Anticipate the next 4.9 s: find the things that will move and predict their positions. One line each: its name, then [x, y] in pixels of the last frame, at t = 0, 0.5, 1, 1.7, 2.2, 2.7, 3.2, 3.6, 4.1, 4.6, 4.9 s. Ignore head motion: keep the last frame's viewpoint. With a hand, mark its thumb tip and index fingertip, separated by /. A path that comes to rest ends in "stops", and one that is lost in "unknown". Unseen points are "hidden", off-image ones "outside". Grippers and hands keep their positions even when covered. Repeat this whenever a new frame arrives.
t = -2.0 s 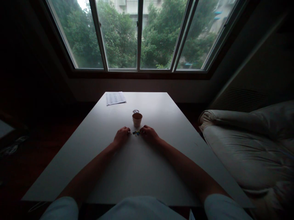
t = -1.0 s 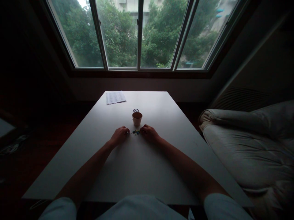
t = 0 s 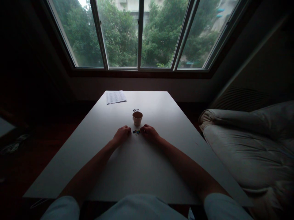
small pale push pin: [131, 132] [132, 130] [133, 130] [135, 112] hidden hidden hidden hidden hidden hidden hidden
small dark push pin: hidden hidden hidden hidden hidden hidden hidden [141, 130] [141, 130] [140, 121] [139, 112]
left hand: [129, 132]/[130, 133] [131, 131]/[131, 134] [132, 131]/[134, 132] [135, 115]/[136, 114] [135, 113]/[136, 113] [129, 126]/[131, 126] [133, 130]/[134, 130] [133, 130]/[134, 130] [134, 130]/[135, 130] [137, 134]/[138, 130] [137, 133]/[138, 131]
right hand: [142, 132]/[141, 132] [142, 132]/[140, 132] [142, 132]/[141, 132] [143, 132]/[141, 132] [143, 131]/[141, 132] [144, 130]/[142, 129] [142, 131]/[140, 130] [143, 132]/[141, 130] [144, 131]/[142, 131] [142, 122]/[141, 122] [140, 113]/[139, 112]

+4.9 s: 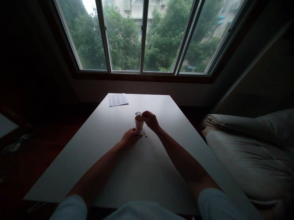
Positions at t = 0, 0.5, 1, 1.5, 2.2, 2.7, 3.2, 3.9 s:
small dark push pin: hidden hidden hidden [144, 132] [144, 131] [144, 119] hidden hidden
right hand: [144, 117]/[143, 116] [148, 118]/[146, 118] [146, 137]/[144, 130] [146, 134]/[144, 135] [147, 133]/[146, 134] [146, 120]/[145, 121] [147, 117]/[144, 116] [148, 133]/[146, 132]

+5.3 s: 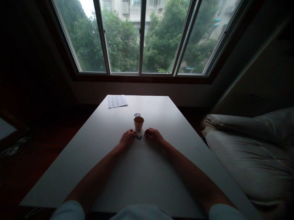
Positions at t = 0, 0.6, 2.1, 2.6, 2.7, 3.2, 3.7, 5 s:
small dark push pin: hidden hidden [142, 135] [142, 135] [142, 135] [142, 133] [143, 134] [143, 120]
left hand: [135, 136]/[137, 135] [135, 136]/[137, 136] [133, 126]/[136, 125] [132, 137]/[135, 137] [132, 137]/[134, 138] [132, 137]/[133, 138] [132, 120]/[133, 121] [130, 132]/[133, 130]
right hand: [147, 135]/[146, 135] [147, 134]/[145, 135] [148, 138]/[144, 135] [146, 135]/[143, 135] [146, 135]/[143, 135] [144, 133]/[144, 135] [146, 135]/[145, 136] [143, 120]/[143, 120]

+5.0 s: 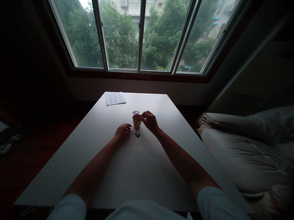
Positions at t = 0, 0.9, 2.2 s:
left hand: [129, 129]/[131, 127] [133, 132]/[134, 132] [135, 133]/[137, 133]
right hand: [142, 117]/[142, 118] [142, 133]/[140, 132] [139, 133]/[138, 132]

